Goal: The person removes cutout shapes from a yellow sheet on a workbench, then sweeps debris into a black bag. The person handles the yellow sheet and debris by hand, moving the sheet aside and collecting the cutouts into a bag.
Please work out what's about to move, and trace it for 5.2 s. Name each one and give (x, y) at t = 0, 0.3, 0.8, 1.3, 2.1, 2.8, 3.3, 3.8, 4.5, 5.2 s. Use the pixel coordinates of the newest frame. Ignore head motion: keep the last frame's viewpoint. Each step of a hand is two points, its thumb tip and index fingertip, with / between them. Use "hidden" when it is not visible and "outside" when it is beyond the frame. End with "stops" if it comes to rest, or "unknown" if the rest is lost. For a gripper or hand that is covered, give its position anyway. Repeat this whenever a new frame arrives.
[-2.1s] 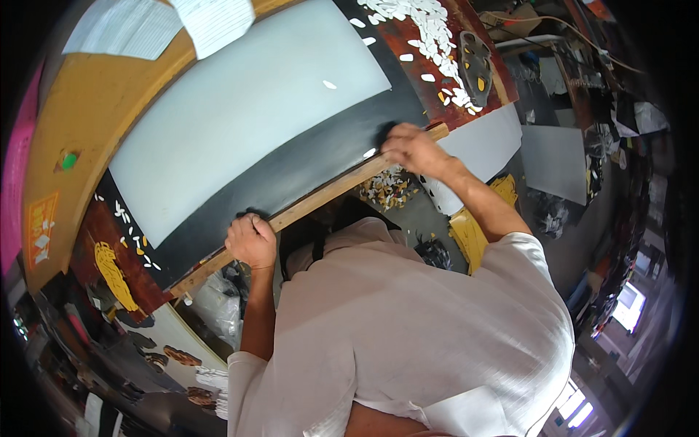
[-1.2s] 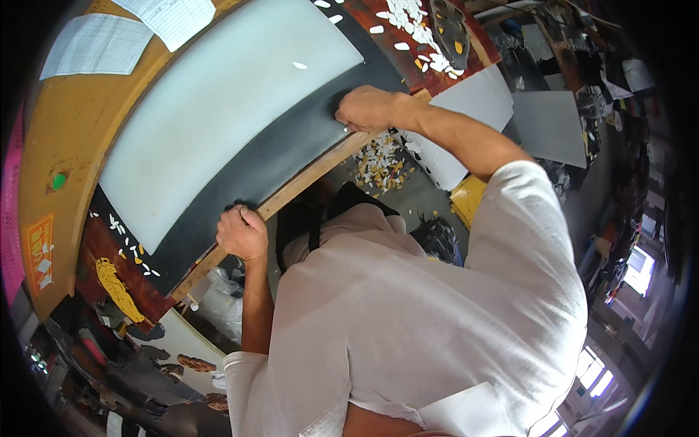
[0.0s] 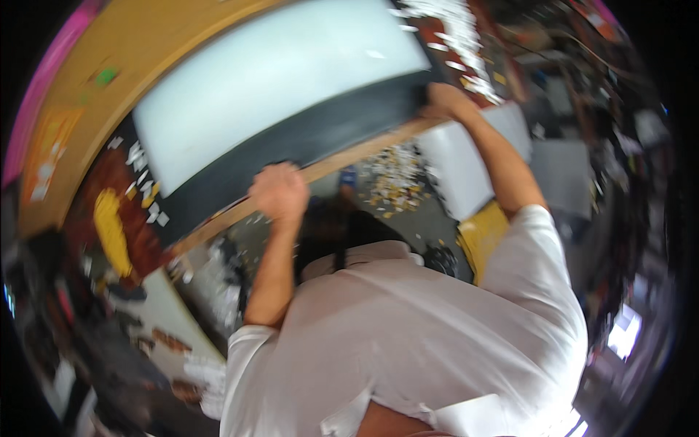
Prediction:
small bunch of white cutouts: (140, 169) (140, 169) (140, 169) (140, 169) (155, 224) stops
small yellow cutout pieces: (146, 202) (146, 202) (146, 202) (146, 202) (146, 202) (154, 232) (146, 247) hidden hidden hidden
small oblong yellow cutout: (153, 189) (153, 189) (153, 189) (153, 189) (170, 203) (184, 214) (179, 211) (265, 233) hidden hidden
left hand: (291, 170)/(287, 174) (290, 169)/(287, 169) (169, 194)/(140, 194) (131, 124)/(124, 121) (180, 272)/(184, 268) (163, 233)/(154, 230) (158, 244)/(152, 248) (227, 256)/(227, 247) (155, 311)/(161, 307) (77, 391)/(89, 394)
right hand: (425, 113)/(436, 106) (431, 109)/(436, 113) (419, 207)/(415, 196) (390, 248)/(384, 240) (168, 212)/(160, 185) (189, 210)/(183, 202) (183, 213)/(180, 206) (266, 213)/(266, 222) (316, 208)/(317, 207) (255, 229)/(259, 230)

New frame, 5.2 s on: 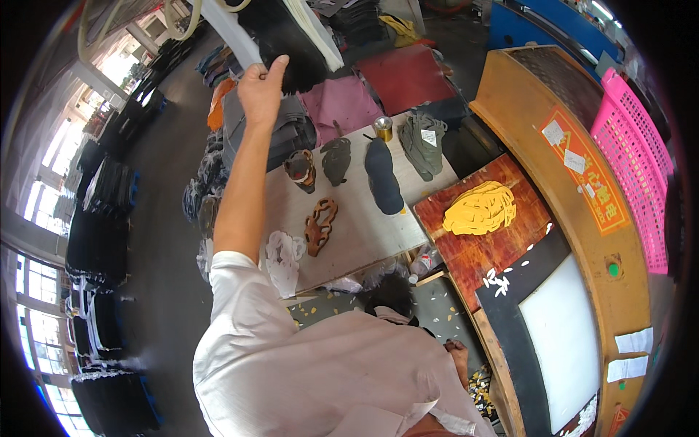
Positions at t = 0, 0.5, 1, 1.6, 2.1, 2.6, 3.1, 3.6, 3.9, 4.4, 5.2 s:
black plastic bag: (273, 46) (202, 74) (341, 232) (425, 310) (438, 363) (423, 345) (399, 328) (407, 348) (423, 338) (430, 322) (437, 328)
left hand: (284, 59)/(272, 81) (174, 85)/(178, 87) (404, 348)/(391, 343) (413, 280)/(431, 281) (439, 337)/(432, 336) (426, 364)/(417, 355) (349, 296)/(356, 298) (392, 323)/(391, 321) (409, 304)/(407, 313) (423, 273)/(420, 289) (422, 290)/(429, 302)
right hand: (446, 341)/(445, 344) (438, 330)/(440, 326) (368, 263)/(372, 256) (418, 347)/(420, 323) (465, 388)/(458, 362) (433, 360)/(430, 356) (459, 339)/(454, 333) (448, 345)/(454, 341) (461, 340)/(458, 338) (457, 354)/(452, 351) (482, 288)/(489, 272)

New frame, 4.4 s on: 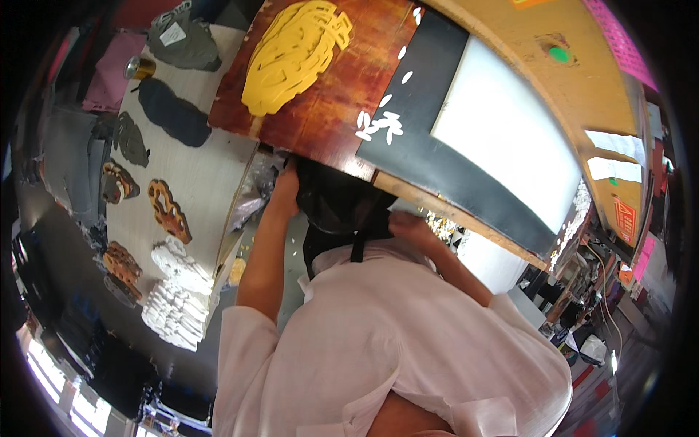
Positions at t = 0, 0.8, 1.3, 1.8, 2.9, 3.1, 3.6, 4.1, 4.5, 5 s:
black plastic bag: (341, 200) (351, 204) (347, 199) (332, 190) (405, 256) (452, 267) (503, 279) (507, 272) (507, 274) (492, 273)
grey perforated cutting die: hidden hidden hidden hidden hidden hidden (563, 249) (567, 250) (565, 235) (538, 221)
small bunch of white cutouts: (379, 127) (364, 125) (358, 172) hidden hidden hidden hidden hidden hidden hidden
left hand: (292, 158)/(307, 170) (303, 182)/(323, 181) (297, 182)/(319, 175) (294, 176)/(318, 171) (411, 259)/(414, 259) (455, 266)/(456, 271) (503, 271)/(499, 273) (509, 272)/(503, 274) (511, 275)/(502, 275) (506, 269)/(499, 266)
right hand: (394, 216)/(388, 213) (366, 139)/(362, 115) (394, 135)/(393, 116) (345, 145)/(344, 127) (419, 250)/(415, 245) (457, 268)/(455, 269) (531, 284)/(533, 282) (564, 248)/(572, 244) (548, 251)/(559, 237) (530, 228)/(532, 213)

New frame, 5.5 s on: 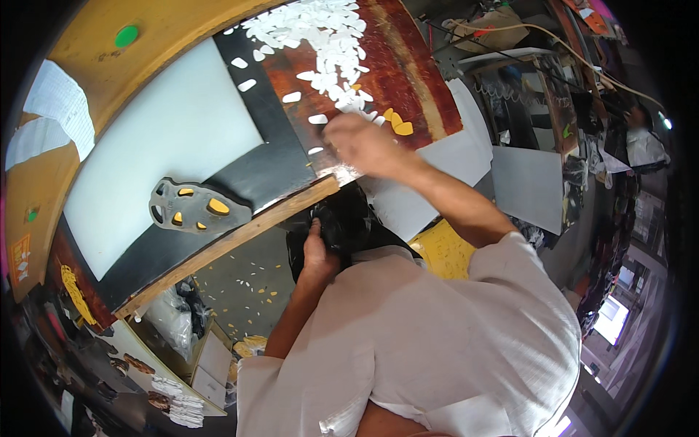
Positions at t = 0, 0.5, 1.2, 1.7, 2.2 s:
black plastic bag: (342, 221) (350, 217) (344, 231) (334, 232) (332, 231)
left hand: (317, 218)/(332, 212) (328, 230)/(343, 224) (327, 259)/(340, 249) (316, 249)/(332, 243) (313, 245)/(328, 239)
right hand: (343, 142)/(332, 130) (389, 127)/(387, 113) (391, 164)/(392, 160) (391, 137)/(389, 132) (393, 154)/(388, 149)

